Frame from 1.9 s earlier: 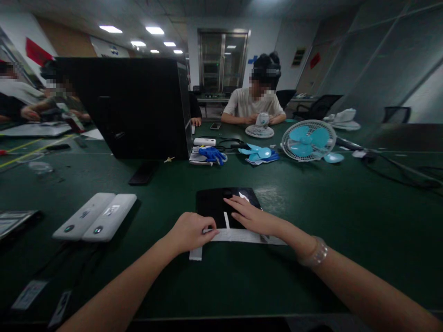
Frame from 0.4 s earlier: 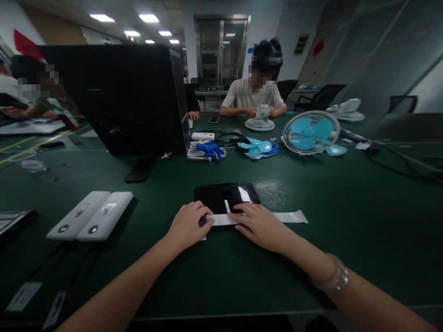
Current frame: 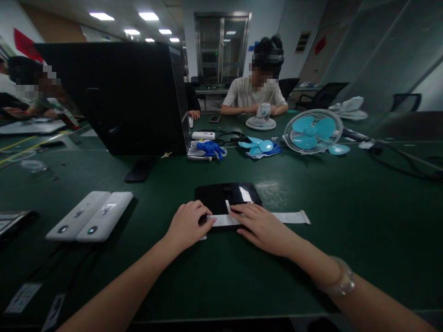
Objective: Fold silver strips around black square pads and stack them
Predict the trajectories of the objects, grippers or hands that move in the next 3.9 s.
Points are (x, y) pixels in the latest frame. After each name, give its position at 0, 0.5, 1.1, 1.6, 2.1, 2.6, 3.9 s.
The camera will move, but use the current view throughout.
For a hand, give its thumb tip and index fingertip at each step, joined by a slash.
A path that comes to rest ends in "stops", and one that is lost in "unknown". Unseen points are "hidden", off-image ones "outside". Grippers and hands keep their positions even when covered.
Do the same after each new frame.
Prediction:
left hand: (216, 219)/(212, 216) (216, 217)/(211, 217) (217, 219)/(217, 219) (217, 221)/(215, 221) (217, 221)/(215, 222) (203, 200)/(207, 211) (209, 208)/(207, 212)
right hand: (240, 230)/(228, 215) (239, 234)/(224, 218) (239, 234)/(226, 219) (238, 232)/(228, 218) (238, 233)/(224, 220) (239, 232)/(232, 204) (236, 230)/(224, 207)

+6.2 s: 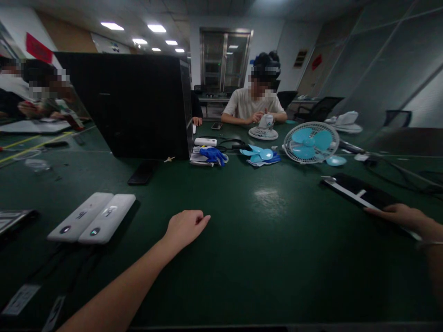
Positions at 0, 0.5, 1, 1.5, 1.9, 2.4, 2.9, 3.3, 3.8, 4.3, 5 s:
silver ribbon strip: (367, 204) (346, 198) (321, 191) (256, 239) (257, 239) (257, 239) (258, 241) (260, 245) (256, 248) (245, 224) (245, 221)
glossy black square pad: (370, 196) (367, 201) (367, 201) (367, 201) (363, 195) (360, 193) (304, 195) (248, 197) (227, 210) stops
left hand: (209, 218)/(202, 227) (209, 217)/(202, 227) (208, 210)/(201, 193) (217, 229)/(218, 234) (218, 230)/(218, 235) (217, 231)/(218, 235) (218, 231)/(219, 235) (219, 237)/(218, 238) (215, 237)/(211, 238) (214, 221)/(213, 224) (212, 221)/(210, 221)

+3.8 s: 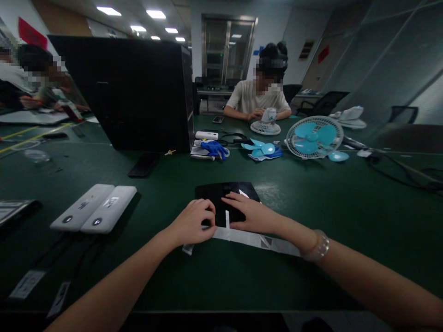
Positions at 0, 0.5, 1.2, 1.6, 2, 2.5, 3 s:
silver ribbon strip: (256, 240) (245, 217) stops
left hand: (216, 229)/(212, 230) (215, 213)/(213, 216) (213, 214)/(210, 213) (214, 213)/(211, 213) (213, 213)/(209, 213) (215, 212)/(210, 212) (207, 203)/(207, 208)
right hand: (231, 226)/(221, 198) (240, 226)/(228, 211) (242, 220)/(230, 214) (243, 219)/(230, 213) (239, 224)/(230, 215) (239, 225)/(225, 216) (239, 225)/(227, 207)

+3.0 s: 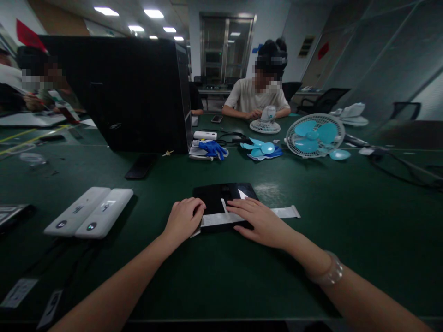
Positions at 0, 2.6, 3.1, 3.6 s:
silver ribbon strip: (244, 217) (373, 202) hidden hidden
glossy black square pad: (226, 204) (378, 196) (385, 202) (385, 202)
right hand: (237, 228)/(225, 209) (375, 201)/(384, 204) unknown

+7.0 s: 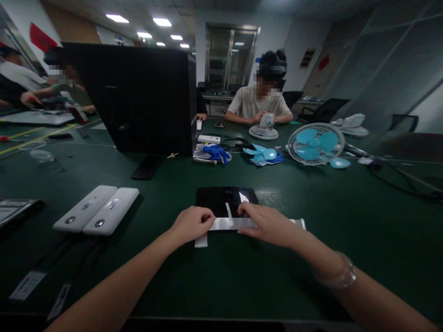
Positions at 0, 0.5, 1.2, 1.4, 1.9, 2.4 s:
left hand: (215, 218)/(215, 223) (216, 214)/(215, 214) (214, 204)/(212, 208) (214, 210)/(212, 211) (211, 214)/(210, 215) (210, 214)/(209, 215)
right hand: (242, 228)/(239, 213) (241, 228)/(228, 217) (240, 224)/(228, 215) (241, 222)/(229, 214) (238, 226)/(231, 219) (237, 230)/(226, 221)

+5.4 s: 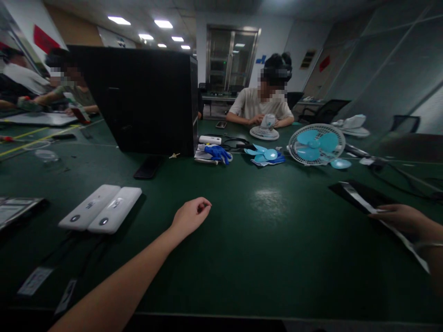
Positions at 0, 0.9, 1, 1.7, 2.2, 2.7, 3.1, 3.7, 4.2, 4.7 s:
silver ribbon strip: hidden (255, 220) (255, 220) (256, 215) (267, 234) (272, 253) (266, 253) (262, 262) (258, 243) (261, 225)
glossy black square pad: (372, 202) (372, 202) (372, 202) hidden hidden hidden (253, 194) (235, 225) stops
left hand: (210, 207)/(211, 206) (223, 216)/(229, 221) (223, 219)/(228, 221) (220, 218)/(219, 219) (221, 227)/(221, 226) (222, 243)/(216, 240) (221, 243)/(212, 240) (221, 246)/(209, 243) (223, 226)/(215, 230) (220, 212)/(217, 215)

